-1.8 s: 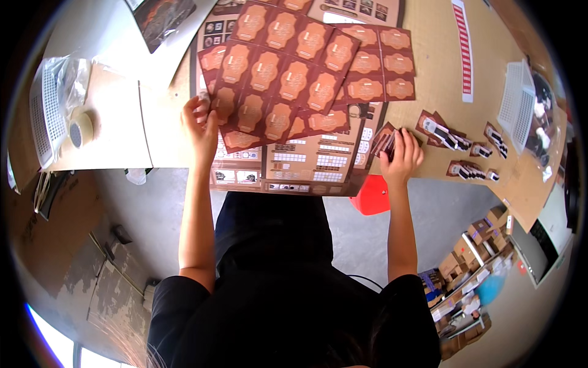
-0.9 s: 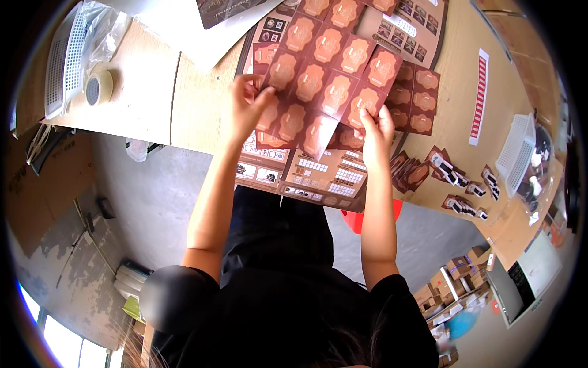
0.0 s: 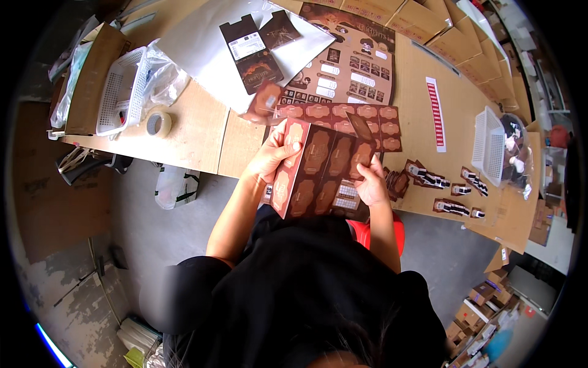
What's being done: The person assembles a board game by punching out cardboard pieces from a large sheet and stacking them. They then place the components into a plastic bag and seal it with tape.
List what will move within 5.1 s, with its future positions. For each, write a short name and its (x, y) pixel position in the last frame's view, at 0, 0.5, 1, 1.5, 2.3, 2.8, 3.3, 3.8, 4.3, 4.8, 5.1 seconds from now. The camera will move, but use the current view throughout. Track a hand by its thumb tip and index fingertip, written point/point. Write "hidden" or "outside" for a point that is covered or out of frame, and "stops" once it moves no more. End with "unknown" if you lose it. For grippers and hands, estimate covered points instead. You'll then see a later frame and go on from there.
perforated sheet of red-brown cards: (320, 161) (345, 147) (320, 161) (315, 160) (318, 153) (318, 152) (318, 150) (318, 148) stops
stack of separated red-brown cards: hidden hidden hidden hidden hidden hidden (354, 193) (332, 196) (327, 192) (342, 203) (331, 205)
left hand: (301, 147)/(304, 122) (302, 164)/(307, 132) (297, 174)/(297, 174) (290, 193)/(292, 193) (298, 176)/(295, 166) unknown
right hand: (360, 165)/(358, 148) (395, 170)/(401, 141) (348, 174)/(349, 167) (344, 182)/(345, 178) (342, 188)/(341, 190) (341, 186)/(339, 190) (355, 195)/(353, 199) (334, 198)/(338, 200) (327, 192)/(325, 195) (345, 204)/(343, 207) (332, 207)/(330, 207)

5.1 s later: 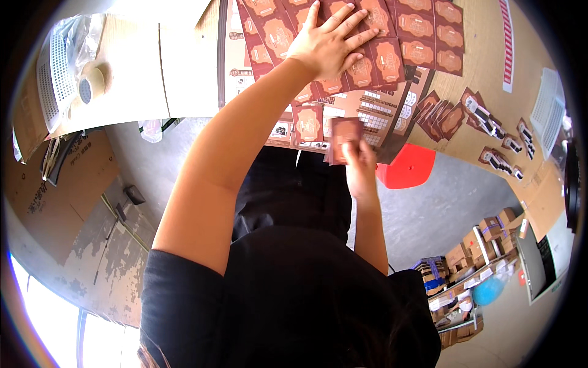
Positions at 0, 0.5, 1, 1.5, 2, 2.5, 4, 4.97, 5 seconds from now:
perforated sheet of red-brown cards: (319, 44) (318, 42) (318, 41) (318, 35) (313, 29) (293, 22) (294, 13) (292, 7) (292, 7)
stack of separated red-brown cards: (345, 140) (304, 137) (307, 131) (340, 138) (390, 59) (414, 84) (356, 93) (372, 21) (367, 21)
right hand: (347, 145)/(343, 141) (301, 142)/(309, 139) (308, 133)/(316, 135) (339, 145)/(343, 136) (392, 55)/(403, 53) (411, 85)/(412, 76) (344, 97)/(355, 65) (378, 22)/(380, 11) (367, 24)/(371, 12)

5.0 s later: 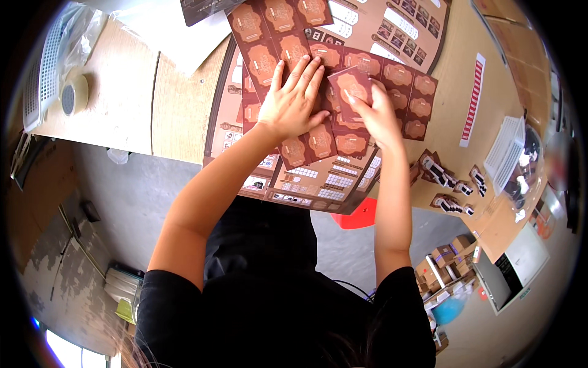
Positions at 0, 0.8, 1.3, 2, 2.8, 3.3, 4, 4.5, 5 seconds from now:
perforated sheet of red-brown cards: (289, 69) (295, 69) (297, 65) (295, 60) (291, 51) (291, 51) (291, 51) (289, 47) (295, 33)
stack of separated red-brown cards: (352, 91) (344, 94) (393, 134) (312, 141) (282, 157) (291, 173) (260, 169) (256, 96) (280, 62)
left hand: (326, 108)/(321, 67) (307, 97)/(313, 66) (309, 95)/(312, 63) (308, 94)/(310, 61) (257, 160)/(239, 141) (259, 160)/(269, 153) (265, 160)/(279, 163) (264, 87)/(271, 90) (288, 54)/(303, 50)
right hand: (352, 95)/(357, 82) (341, 97)/(343, 93) (396, 133)/(398, 128) (310, 147)/(323, 140) (279, 165)/(292, 152) (289, 174)/(293, 152) (290, 156)/(299, 136) (290, 106)/(333, 80) (305, 97)/(315, 100)

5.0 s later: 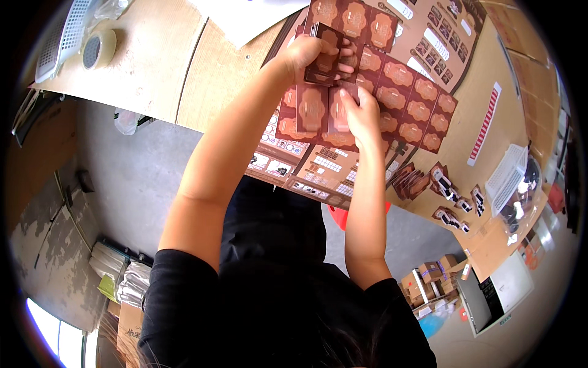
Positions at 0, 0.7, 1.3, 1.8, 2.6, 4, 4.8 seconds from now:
perforated sheet of red-brown cards: (347, 32) (341, 36) (341, 36) (341, 36) (343, 35) (418, 211) (465, 257)
stack of separated red-brown cards: (324, 55) (296, 133) (318, 119) (331, 141) (277, 65) (347, 262) (354, 283)
left hand: (335, 50)/(347, 49) (300, 103)/(314, 113) (334, 120)/(341, 103) (343, 154)/(357, 143) (288, 49)/(300, 44) (355, 274)/(380, 248) (352, 295)/(377, 274)
right hand: (341, 93)/(348, 98) (392, 118)/(381, 113) (391, 129)/(385, 127) (334, 136)/(361, 108) (338, 60)/(368, 54) (430, 255)/(414, 241) (459, 281)/(467, 259)

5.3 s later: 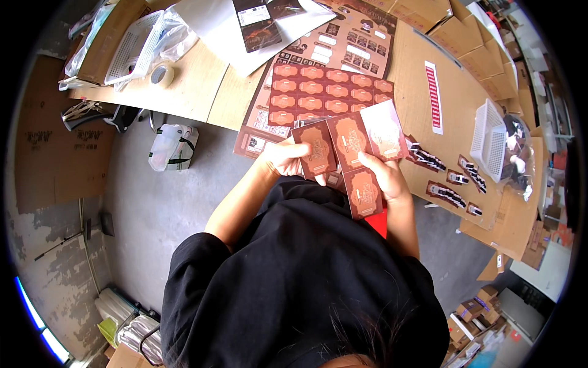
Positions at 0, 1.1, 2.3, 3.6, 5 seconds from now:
perforated sheet of red-brown cards: (364, 152) (382, 118) (346, 154) hidden hidden
stack of separated red-brown cards: (314, 150) (336, 173) (325, 165) (328, 172) (390, 160)
left hand: (294, 139)/(332, 137) (333, 189)/(344, 191) (333, 172)/(350, 154) (332, 180)/(345, 169) (266, 164)/(270, 159)
right hand: (362, 154)/(358, 136) (376, 124)/(368, 123) (361, 155)/(353, 152) (320, 202)/(334, 189) (389, 176)/(398, 158)

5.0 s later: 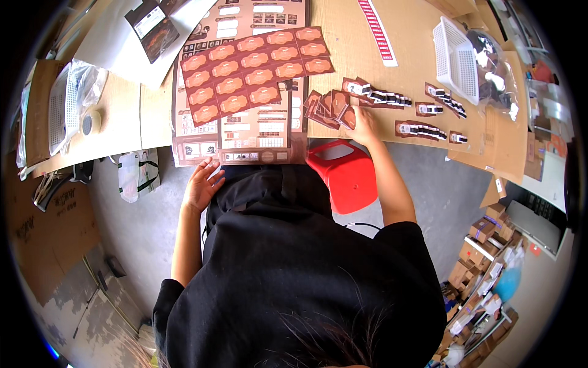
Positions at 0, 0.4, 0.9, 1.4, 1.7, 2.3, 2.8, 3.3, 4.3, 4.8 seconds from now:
stack of separated red-brown cards: (345, 110) (345, 103) (330, 102) (326, 108) (324, 109) (324, 110) hidden hidden hidden hidden
loose pile of red-brown cards: (322, 108) (322, 108) (315, 107) (313, 107) (313, 107) (316, 106) (333, 110) (331, 105) (324, 111) (329, 114)
left hand: (206, 167)/(211, 159) (207, 168)/(212, 160) (208, 172)/(212, 164) (208, 174)/(213, 166) (209, 174)/(213, 166) (213, 171)/(216, 164) (311, 97)/(308, 86) (319, 108)/(317, 93) (213, 105)/(198, 100) (215, 101)/(187, 107)
right hand: (349, 128)/(353, 106) (340, 114)/(354, 95) (321, 105)/(341, 95) (321, 118)/(338, 100) (317, 122)/(337, 94) (322, 123)/(334, 93) (346, 122)/(357, 116) (321, 113)/(342, 102) (324, 125)/(331, 100) (337, 142)/(361, 118)

